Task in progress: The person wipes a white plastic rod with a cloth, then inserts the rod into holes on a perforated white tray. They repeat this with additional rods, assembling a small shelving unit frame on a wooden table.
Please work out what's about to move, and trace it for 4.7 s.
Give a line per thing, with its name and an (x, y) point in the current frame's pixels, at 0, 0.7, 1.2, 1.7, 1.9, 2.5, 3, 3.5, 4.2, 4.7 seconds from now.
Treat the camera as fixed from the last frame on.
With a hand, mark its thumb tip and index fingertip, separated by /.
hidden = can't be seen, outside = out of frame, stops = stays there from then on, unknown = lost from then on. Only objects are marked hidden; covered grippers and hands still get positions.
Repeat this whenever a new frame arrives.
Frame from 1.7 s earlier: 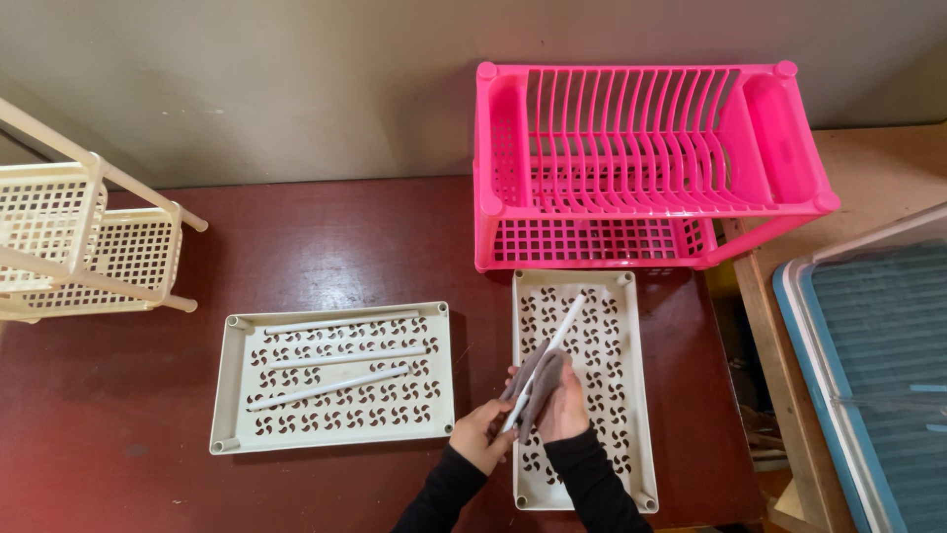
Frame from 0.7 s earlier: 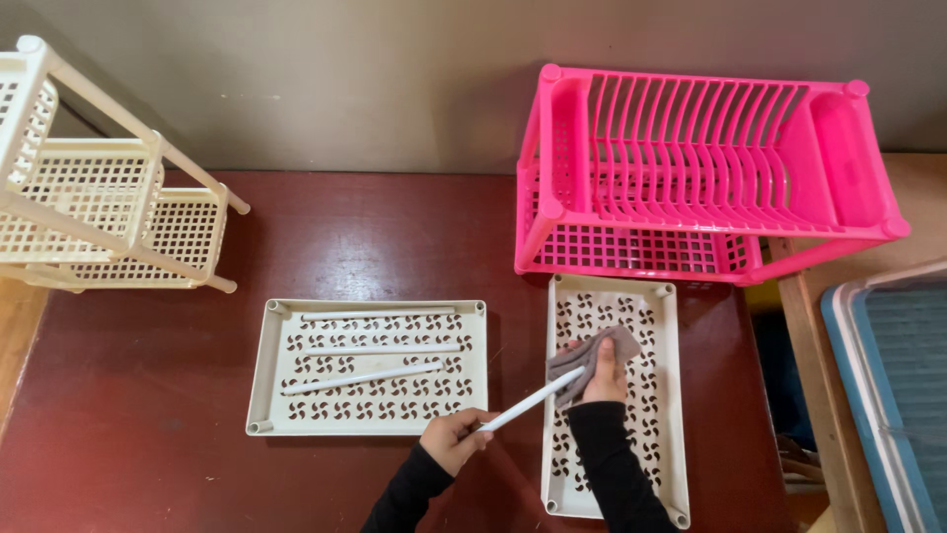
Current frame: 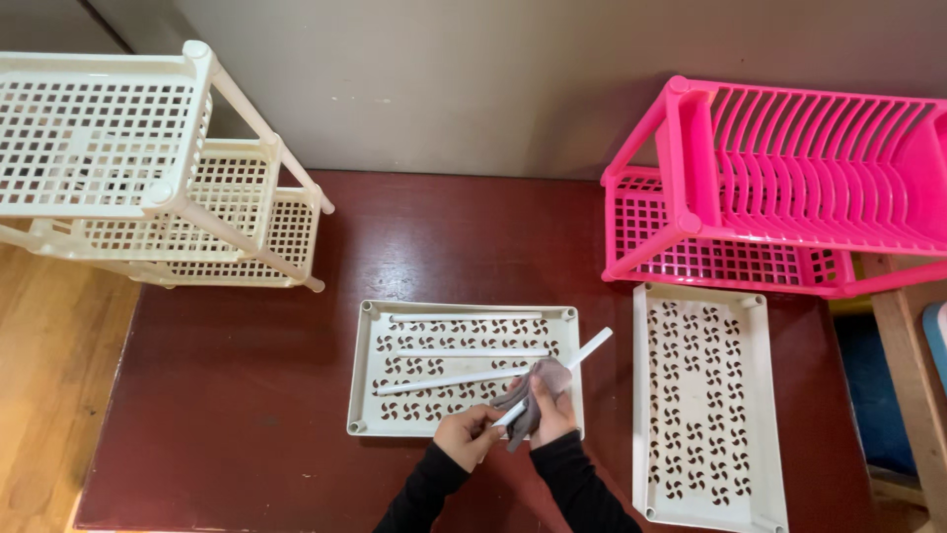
gray cloth: (531, 395) (546, 376) (534, 385) (527, 386) (478, 402) (483, 402) (480, 405) (479, 402) (555, 374) (575, 373)
white plastic rod: (550, 379) (495, 401) (497, 390) (504, 386) (500, 381) (507, 381) (508, 382) (509, 379) (513, 395) (524, 394)
left hand: (501, 429)/(505, 422) (443, 431)/(454, 414) (434, 417)/(438, 406) (441, 411)/(445, 399) (454, 413)/(453, 402) (455, 413)/(455, 402) (454, 415)/(455, 406) (453, 416)/(452, 407) (452, 427)/(457, 421) (452, 427)/(457, 422)
right hand: (543, 375)/(537, 367) (568, 358)/(554, 355) (546, 362)/(547, 369) (544, 361)/(539, 371) (488, 379)/(490, 376) (489, 376)/(502, 369) (479, 382)/(486, 374) (480, 379)/(491, 368) (585, 351)/(578, 354) (608, 354)/(600, 353)

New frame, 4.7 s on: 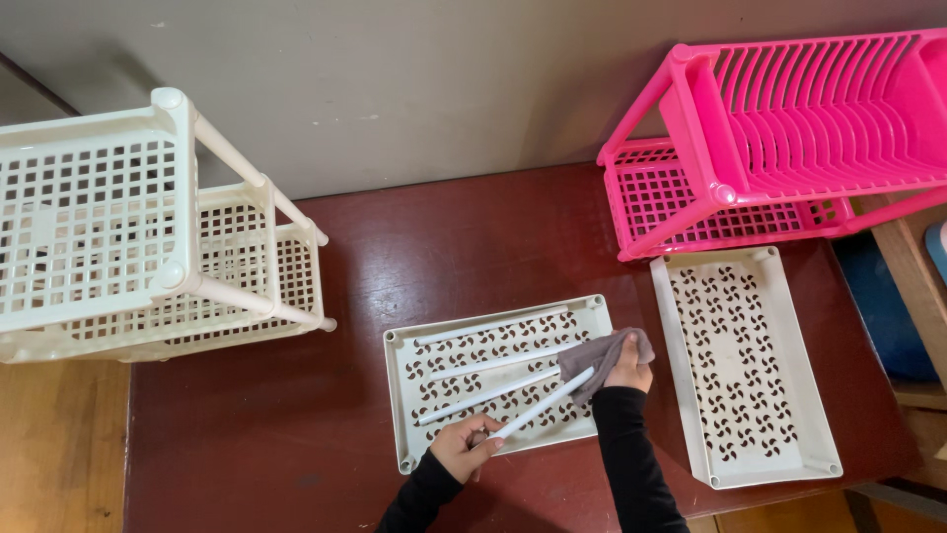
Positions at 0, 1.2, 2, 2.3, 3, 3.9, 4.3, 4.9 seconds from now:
gray cloth: (602, 360) (588, 359) (598, 359) (598, 356) (610, 353) (603, 361) (593, 364) (583, 363)
left hand: (500, 442)/(502, 435) (484, 434)/(486, 427) (503, 434)/(511, 443) (508, 432)/(500, 435) (514, 429)/(517, 448) (526, 439)/(521, 451) (516, 438)/(508, 439) (512, 431)/(503, 432)
right hand: (633, 335)/(622, 335) (620, 330)/(606, 326) (627, 329)/(613, 332) (630, 331)/(612, 324) (651, 329)/(620, 325) (631, 331)/(603, 339) (620, 335)/(599, 348) (616, 333)/(593, 344)

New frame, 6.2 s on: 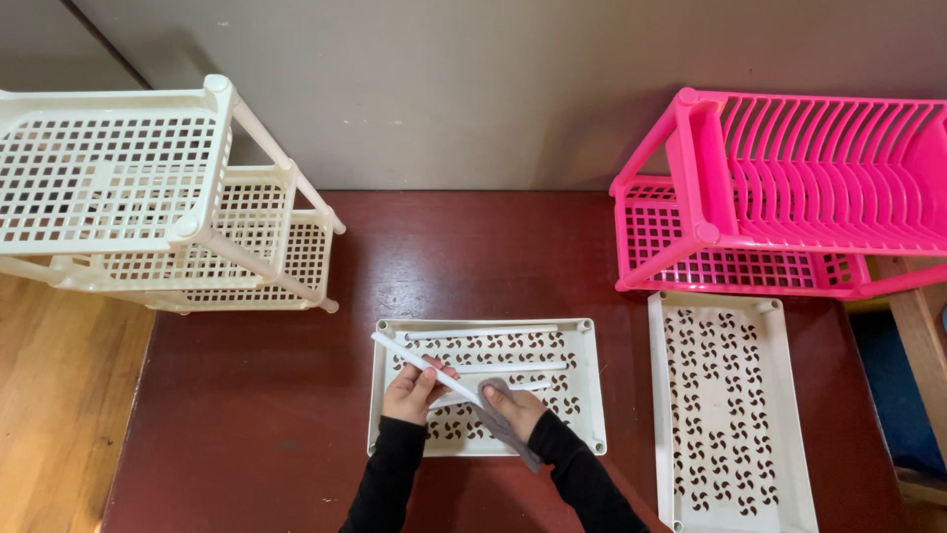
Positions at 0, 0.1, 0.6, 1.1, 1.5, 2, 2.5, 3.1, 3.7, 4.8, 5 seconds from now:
gray cloth: (500, 420) (505, 426) (521, 394) (559, 360) (560, 359) (513, 383) (581, 363) (589, 367) (537, 389) (548, 391) (589, 373)
white plastic rod: (447, 379) (446, 378) (457, 384) (489, 373) (524, 382) (537, 370) (537, 397) (555, 397) (564, 371) (561, 372) (562, 382)
left hand: (431, 366)/(441, 362) (429, 366)/(439, 364) (409, 365)/(415, 361) (438, 388)/(440, 382) (468, 414)/(481, 401) (489, 420)/(482, 416) (481, 427)/(493, 449) (502, 440)/(499, 448) (517, 423)/(512, 427) (523, 425)/(510, 428) (510, 421)/(502, 421)
right hand: (487, 393)/(487, 418) (485, 409)/(482, 416) (512, 387)/(527, 410) (590, 349)/(572, 345) (581, 343)/(573, 339) (518, 374)/(524, 361) (619, 342)/(590, 340) (610, 348)/(591, 353) (558, 365)/(553, 365) (548, 364)/(553, 362) (597, 346)/(595, 345)

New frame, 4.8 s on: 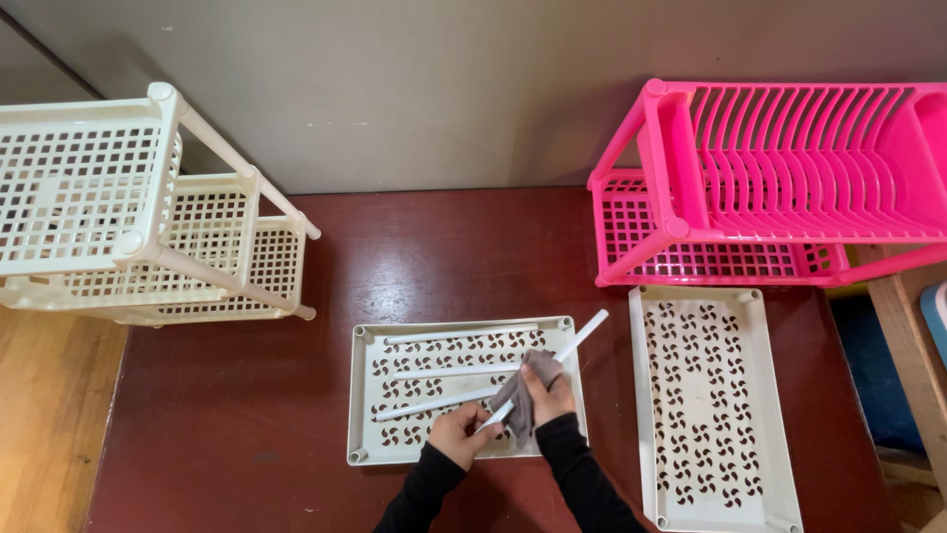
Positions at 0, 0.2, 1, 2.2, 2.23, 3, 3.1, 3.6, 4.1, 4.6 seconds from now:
gray cloth: (528, 392) (569, 373) (521, 405) (557, 376) (566, 371) (495, 419) (486, 424) (542, 420) (598, 390) (600, 405)
white plastic rod: (540, 373) (541, 383) (541, 377) (542, 387) (544, 388) (491, 376) (478, 387) (420, 379) (325, 372) (287, 339)
left hand: (500, 428)/(488, 431) (487, 425)/(479, 425) (498, 432)/(483, 436) (491, 432)/(480, 428) (489, 433)/(480, 429) (484, 385)/(483, 372) (473, 376)/(485, 377) (417, 377)/(418, 372) (333, 374)/(330, 358) (290, 339)/(288, 324)
right hand: (527, 365)/(533, 362) (576, 345)/(576, 344) (520, 377)/(533, 366) (574, 354)/(568, 358) (585, 351)/(577, 353) (488, 399)/(483, 409) (479, 411)/(473, 421) (539, 390)/(537, 397) (595, 405)/(608, 370) (401, 447)/(426, 398)

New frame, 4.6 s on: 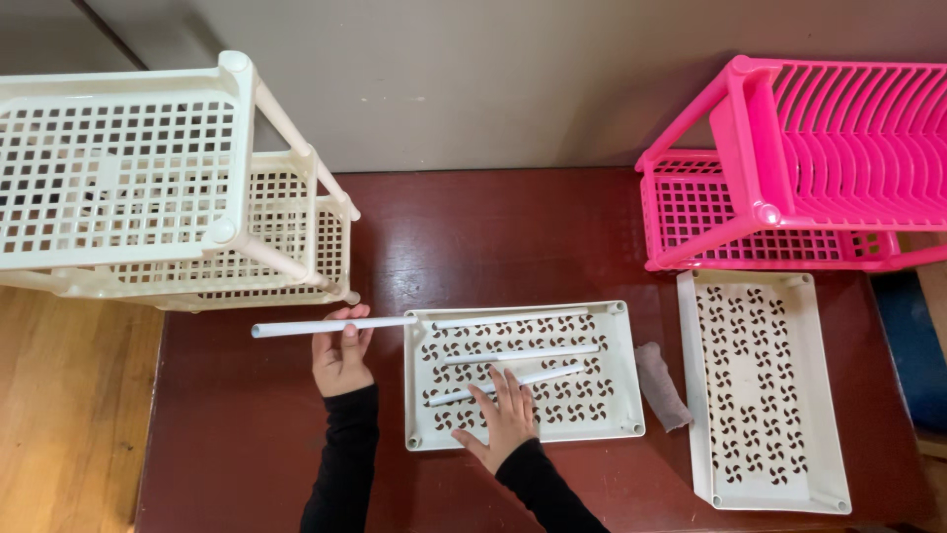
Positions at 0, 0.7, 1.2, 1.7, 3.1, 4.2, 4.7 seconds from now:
white plastic rod: (337, 324) (381, 299) stops
white plastic rod: (505, 383) (505, 383) (505, 383) (505, 383) (677, 287) (674, 294) (671, 296)
left hand: (350, 324)/(345, 309) (399, 309)/(396, 300) (404, 306)/(398, 298) (402, 316)/(400, 299) (526, 442)/(513, 438) (539, 449)/(510, 433) (539, 451)/(508, 431)
right hand: (456, 432)/(476, 383) (444, 428)/(465, 378) (446, 425)/(467, 378) (453, 422)/(472, 375) (630, 322)/(632, 306) (620, 309)/(626, 304) (616, 310)/(623, 304)

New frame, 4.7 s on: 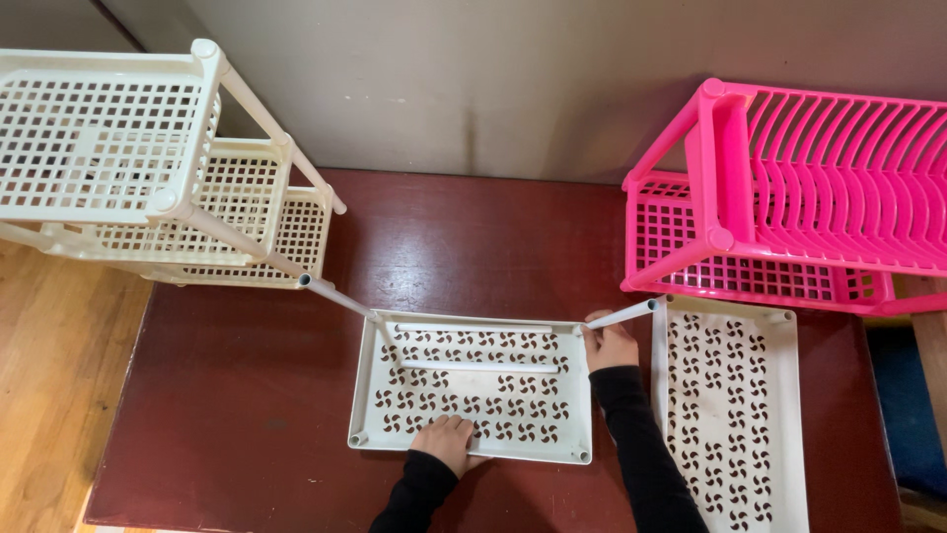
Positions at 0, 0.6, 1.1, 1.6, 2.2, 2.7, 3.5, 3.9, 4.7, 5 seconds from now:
white plastic rod: (618, 315) (599, 308) stops
white plastic rod: (479, 366) (472, 364) (464, 379) (352, 411) (308, 406) (313, 408) (332, 429) (330, 428) (315, 434) (319, 431)
left hand: (489, 459)/(462, 436) (487, 461)/(459, 447) (403, 404)/(395, 371) (360, 406)/(366, 394) (339, 423)/(342, 420) (338, 417)/(343, 415) (346, 424)/(347, 420) (340, 423)/(345, 417) (344, 418)/(327, 434) (347, 412)/(334, 430)
right hand: (582, 325)/(590, 321) (540, 376)/(530, 363) (511, 390)/(504, 378) (371, 444)/(362, 403) (400, 441)/(399, 406) (391, 429)/(400, 393) stops

